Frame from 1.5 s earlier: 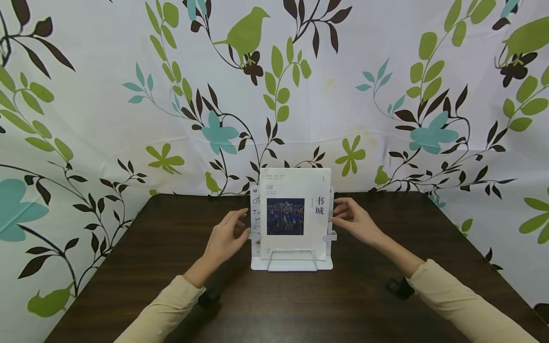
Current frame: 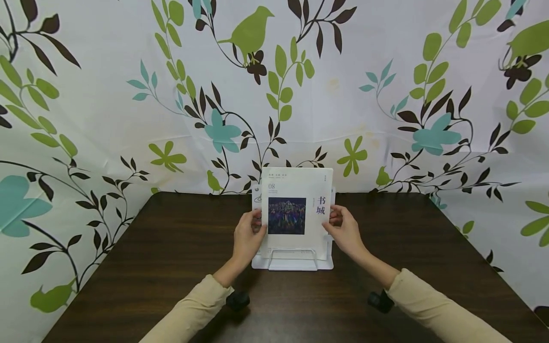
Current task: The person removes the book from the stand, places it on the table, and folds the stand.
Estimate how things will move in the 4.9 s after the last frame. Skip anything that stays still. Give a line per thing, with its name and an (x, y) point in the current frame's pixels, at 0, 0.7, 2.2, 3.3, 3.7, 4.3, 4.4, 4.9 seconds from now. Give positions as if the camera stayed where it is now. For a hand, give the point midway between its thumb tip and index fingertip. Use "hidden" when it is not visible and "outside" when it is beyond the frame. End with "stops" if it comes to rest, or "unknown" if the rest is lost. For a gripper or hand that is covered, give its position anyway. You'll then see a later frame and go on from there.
white book with dark cover picture: (296, 213) (296, 214) (295, 212) (295, 189) (298, 187) (318, 201) (323, 204) (344, 220)
left hand: (260, 220) (262, 222) (261, 222) (258, 198) (261, 198) (285, 213) (288, 216) (311, 230)
right hand: (327, 217) (327, 218) (325, 215) (327, 192) (331, 188) (352, 198) (354, 201) (374, 215)

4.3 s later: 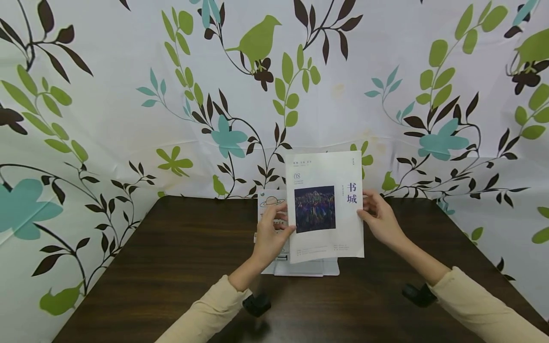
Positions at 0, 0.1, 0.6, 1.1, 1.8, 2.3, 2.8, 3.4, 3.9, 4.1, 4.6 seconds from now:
white book with dark cover picture: (324, 206) (329, 209) (350, 225) (366, 238) (385, 249) (390, 253) (390, 256) (390, 258) (389, 263) stops
left hand: (291, 218) (294, 221) (317, 235) (336, 247) (356, 256) (359, 260) (359, 263) (359, 265) (360, 271) stops
right hand: (358, 203) (361, 206) (380, 220) (394, 235) (409, 246) (416, 249) (417, 246) (416, 246) (414, 253) (414, 254) (415, 259)

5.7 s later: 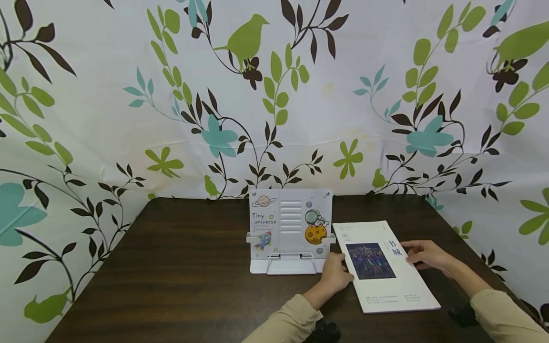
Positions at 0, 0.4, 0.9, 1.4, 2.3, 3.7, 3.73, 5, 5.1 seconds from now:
white folding book stand with space cartoons: (291, 231) (291, 231) (291, 231) (291, 231) (291, 231) (291, 234) (291, 234) (295, 241) (295, 241)
left hand: (350, 271) (332, 276) (263, 244) (245, 223) (249, 224) (251, 241) (251, 242) (268, 266) (267, 266)
right hand: (407, 254) (399, 238) (364, 227) (334, 226) (330, 223) (324, 215) (324, 215) (314, 208) (314, 208)

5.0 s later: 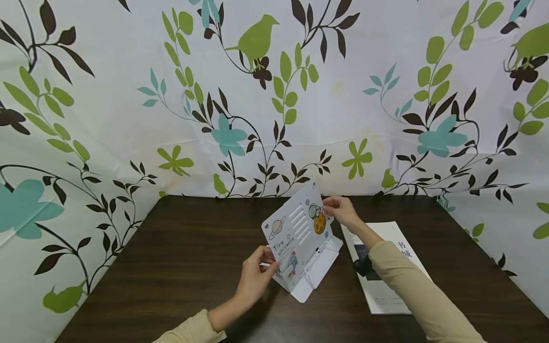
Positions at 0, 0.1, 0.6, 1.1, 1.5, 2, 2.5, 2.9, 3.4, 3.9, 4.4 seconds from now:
left hand: (276, 264) (275, 264) (265, 241) (266, 225) (268, 228) (268, 229) (271, 234) (280, 241) (295, 244) stops
right hand: (323, 208) (323, 208) (326, 211) (324, 251) (318, 258) (316, 256) (316, 256) (317, 251) (320, 244) stops

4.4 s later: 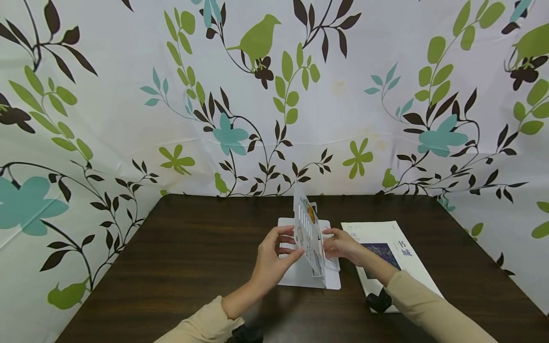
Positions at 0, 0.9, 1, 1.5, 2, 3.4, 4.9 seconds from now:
left hand: (298, 242) (280, 256) (281, 258) (282, 262) (281, 261) (284, 261) (292, 216)
right hand: (323, 242) (305, 251) (304, 252) (304, 252) (307, 252) (324, 248) (308, 251)

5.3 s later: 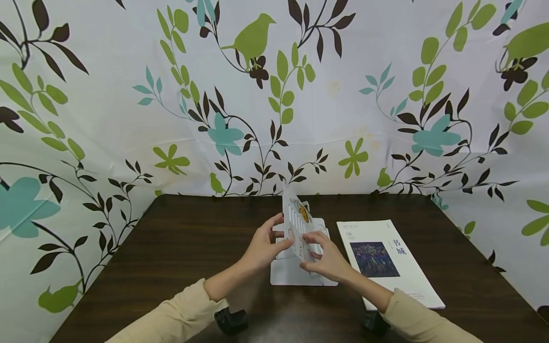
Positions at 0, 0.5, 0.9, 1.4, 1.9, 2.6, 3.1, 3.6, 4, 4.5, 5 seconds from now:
white folding book stand with space cartoons: (300, 239) (296, 240) (292, 242) (289, 245) (288, 248) stops
left hand: (287, 229) (277, 235) (261, 245) (252, 256) (249, 266) (248, 275) stops
right hand: (298, 253) (295, 257) (296, 264) (293, 270) (293, 272) (292, 274) (293, 270) (320, 258) (324, 263) stops

